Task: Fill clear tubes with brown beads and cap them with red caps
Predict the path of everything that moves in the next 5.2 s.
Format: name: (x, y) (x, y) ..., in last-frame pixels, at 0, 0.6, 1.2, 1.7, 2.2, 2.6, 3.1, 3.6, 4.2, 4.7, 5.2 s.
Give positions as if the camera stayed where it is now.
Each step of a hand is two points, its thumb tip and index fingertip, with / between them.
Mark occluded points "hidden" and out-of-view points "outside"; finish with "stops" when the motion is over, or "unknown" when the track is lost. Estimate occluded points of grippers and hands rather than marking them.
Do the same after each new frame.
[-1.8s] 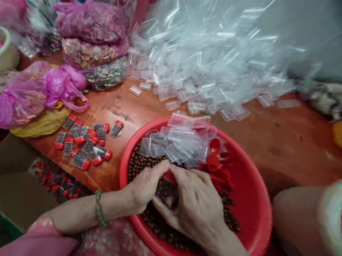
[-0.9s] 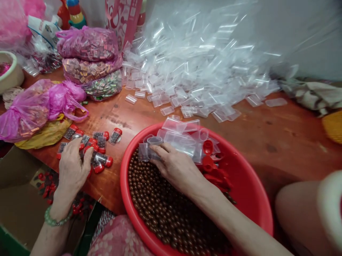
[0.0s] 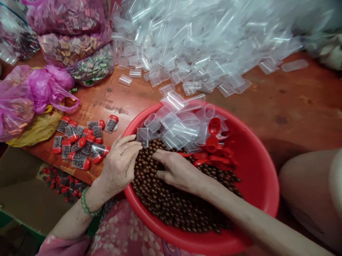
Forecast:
clear plastic tube: (161, 165) (172, 174) (175, 178) (167, 174) (163, 168) (169, 170) (172, 169) (170, 159) (175, 175) (180, 179) (181, 179)
red flip cap: hidden hidden hidden hidden hidden (217, 159) (216, 172) (200, 184) (197, 185) (194, 179) (199, 180)
left hand: (135, 153)/(145, 149) (172, 187)/(177, 159) (171, 178)/(179, 179) (167, 177)/(176, 179) (174, 172)/(178, 169) (182, 176)/(181, 172) (185, 178)/(182, 173) (195, 167)/(187, 161) (204, 187)/(201, 180) (202, 190)/(202, 177) (205, 188)/(208, 182)
right hand: (159, 171)/(152, 169) (179, 189)/(161, 175) (186, 184)/(167, 173) (179, 181)/(187, 188) (223, 181)/(215, 183) (223, 168)/(217, 167) (223, 171)/(207, 156) (202, 177)/(189, 167) (199, 177)/(189, 161) (196, 178)/(198, 182) (203, 185)/(202, 180)

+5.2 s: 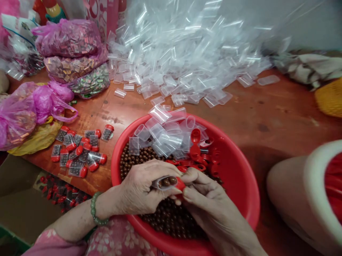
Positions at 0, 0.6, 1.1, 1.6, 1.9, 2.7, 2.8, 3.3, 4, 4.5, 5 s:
clear plastic tube: (165, 183) (159, 188) (160, 187) (156, 178) (155, 175) (157, 182) (151, 181) (151, 179) (150, 175) (152, 177) (147, 210)
red flip cap: (180, 184) (182, 192) (183, 191) (177, 181) (183, 177) (181, 178) (164, 182) (160, 172) (152, 163) (153, 166) (144, 195)
left hand: (183, 191)/(187, 186) (180, 199)/(188, 184) (184, 208)/(190, 182) (176, 186)/(176, 180) (175, 186)/(173, 177) (179, 199)/(175, 191) (183, 202)/(174, 194) (185, 199)/(168, 193) (170, 181)/(161, 191) (166, 180)/(162, 189) (137, 188)/(149, 182)
right hand: (182, 188)/(183, 185) (178, 198)/(186, 190) (181, 196)/(187, 185) (175, 185)/(176, 182) (189, 179)/(180, 171) (184, 184)/(177, 171) (172, 187)/(163, 178) (165, 177)/(159, 174) (142, 186)/(147, 153) (146, 182)/(148, 156) (153, 206)/(142, 186)

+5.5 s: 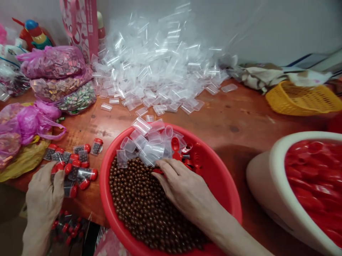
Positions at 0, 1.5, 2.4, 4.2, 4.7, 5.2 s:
clear plastic tube: hidden (140, 198) hidden (154, 191) (147, 186) (151, 193)
left hand: (60, 171)/(63, 165) (148, 207)/(146, 207) (140, 195)/(140, 201) (160, 202)/(165, 204) (156, 196)/(156, 198) (157, 201)/(160, 195)
right hand: (157, 171)/(154, 165) (155, 199)/(148, 205) (187, 178)/(180, 180) unknown

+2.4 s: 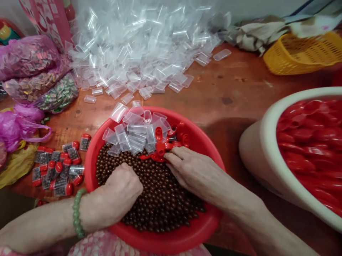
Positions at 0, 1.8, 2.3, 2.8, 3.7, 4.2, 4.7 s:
clear plastic tube: hidden (143, 176) (141, 171) (147, 176) (142, 174) (147, 178) (160, 160)
red flip cap: (170, 147) hidden hidden hidden (143, 162) (143, 164) (165, 144)
left hand: (126, 185)/(127, 190) (134, 192)/(142, 192) (130, 187)/(135, 187) (133, 191)/(137, 184) (116, 188)/(129, 187) (115, 186)/(133, 187) (101, 159)/(126, 162)

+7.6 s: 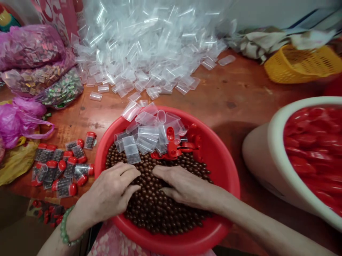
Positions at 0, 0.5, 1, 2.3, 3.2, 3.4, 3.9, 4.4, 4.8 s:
clear plastic tube: (163, 183) (148, 187) (147, 187) (142, 192) (140, 184) (140, 183) (133, 181) (123, 174) (127, 176)
red flip cap: hidden hidden (171, 152) (186, 184) (164, 177) (171, 175) (166, 179) (152, 180) (144, 175)
left hand: (137, 185)/(143, 179) (160, 197)/(156, 186) (156, 196)/(157, 179) (151, 198)/(151, 195) (141, 188)/(141, 189) (141, 187)/(140, 190) (142, 185)/(141, 184) (138, 178)/(134, 172) (142, 181)/(140, 175)
right hand: (165, 186)/(158, 187) (149, 196)/(148, 201) (166, 155)/(179, 152) (178, 193)/(190, 165) (157, 179)/(160, 173) (159, 178)/(169, 169) (159, 179)/(171, 179) (157, 186)/(148, 173) (149, 181)/(139, 164)

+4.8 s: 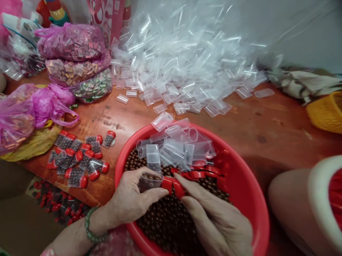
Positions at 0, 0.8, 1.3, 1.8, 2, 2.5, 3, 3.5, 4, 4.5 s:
clear plastic tube: (151, 182) (156, 188) (157, 191) (154, 193) (156, 194) (150, 199) (138, 217) (110, 181) (92, 159) (92, 159)
red flip cap: (173, 186) (164, 179) (164, 181) (159, 181) (159, 183) (153, 194) (147, 204) (117, 171) (99, 150) (99, 150)
clear plastic tube: hidden hidden hidden hidden hidden hidden hidden (153, 162) (171, 194) hidden
left hand: (170, 192)/(165, 185) (176, 206)/(175, 195) (171, 204)/(167, 199) (175, 208)/(167, 202) (177, 209)/(176, 205) (153, 164)/(175, 185) (133, 201)/(146, 195) (112, 162)/(116, 146) (158, 188)/(166, 184) (142, 181)/(150, 178)
right hand: (177, 193)/(173, 174) (167, 183)/(155, 170) (166, 186)/(156, 175) (148, 207)/(155, 167) (151, 197)/(154, 167) (148, 196)/(153, 173) (156, 217)/(141, 194) (150, 167)/(155, 167) (175, 199)/(165, 187) unknown

